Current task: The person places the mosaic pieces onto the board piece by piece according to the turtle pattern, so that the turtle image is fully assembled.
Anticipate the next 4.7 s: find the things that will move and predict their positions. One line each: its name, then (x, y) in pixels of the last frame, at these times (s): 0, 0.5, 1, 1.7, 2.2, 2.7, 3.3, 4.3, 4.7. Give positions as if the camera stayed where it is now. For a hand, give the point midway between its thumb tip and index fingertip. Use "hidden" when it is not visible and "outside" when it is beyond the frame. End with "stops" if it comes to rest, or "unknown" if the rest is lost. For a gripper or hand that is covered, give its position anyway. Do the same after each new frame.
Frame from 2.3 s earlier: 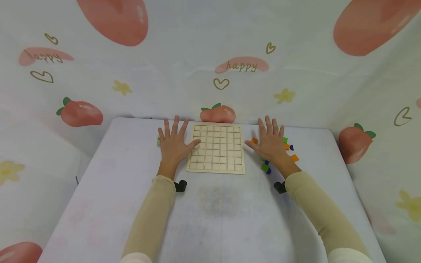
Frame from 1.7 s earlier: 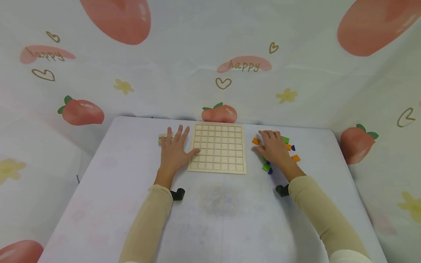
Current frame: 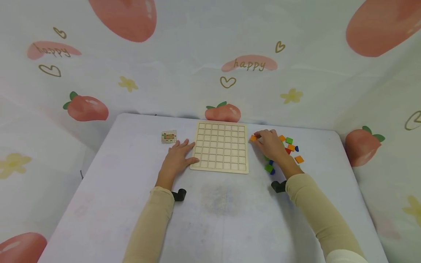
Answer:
orange square tile: (253, 138) (242, 134) (225, 135) (206, 135) (199, 136) stops
right hand: (253, 139) (241, 136) (224, 136) (203, 136) (197, 136) (198, 137) (197, 137) (212, 137) unknown

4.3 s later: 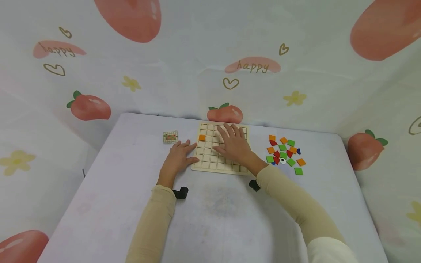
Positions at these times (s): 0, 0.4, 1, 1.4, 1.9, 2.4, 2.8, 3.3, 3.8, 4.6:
orange square tile: (272, 137) (272, 137) (272, 137) (272, 137) (272, 137) (271, 137) (268, 136) (257, 136) (244, 134) (216, 134)

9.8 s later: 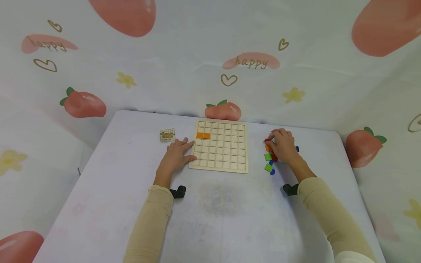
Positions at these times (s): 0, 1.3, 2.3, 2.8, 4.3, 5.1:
red quarter-circle tile: (267, 140) (239, 134) (213, 128) (209, 128) stops
right hand: (267, 142) (235, 135) (209, 129) (206, 127) (206, 133) (222, 139)

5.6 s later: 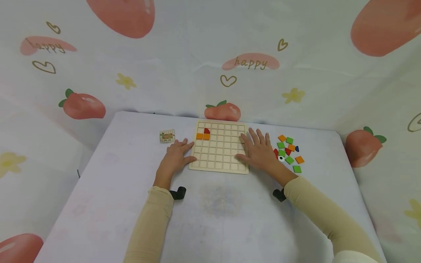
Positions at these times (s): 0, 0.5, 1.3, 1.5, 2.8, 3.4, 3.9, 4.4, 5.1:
orange square tile: (269, 148) (269, 148) (269, 148) (268, 148) (248, 141) (227, 142) (219, 141) (209, 141) (206, 142)
right hand: (239, 145) (253, 147) (268, 148) (269, 149) (246, 142) (225, 142) (216, 142) (205, 141) (203, 143)

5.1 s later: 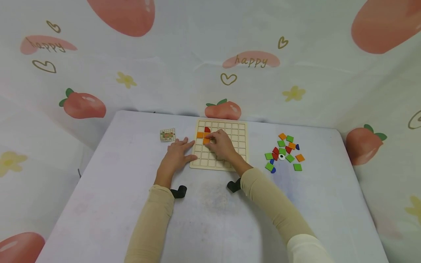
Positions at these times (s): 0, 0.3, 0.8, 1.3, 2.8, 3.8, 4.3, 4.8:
red quarter-circle tile: (276, 150) (276, 150) (276, 150) (276, 150) (276, 150) (269, 146) (256, 143) (240, 143)
right hand: (203, 142) (204, 141) (207, 141) (217, 145) (275, 150) (268, 146) (251, 144) (237, 144)

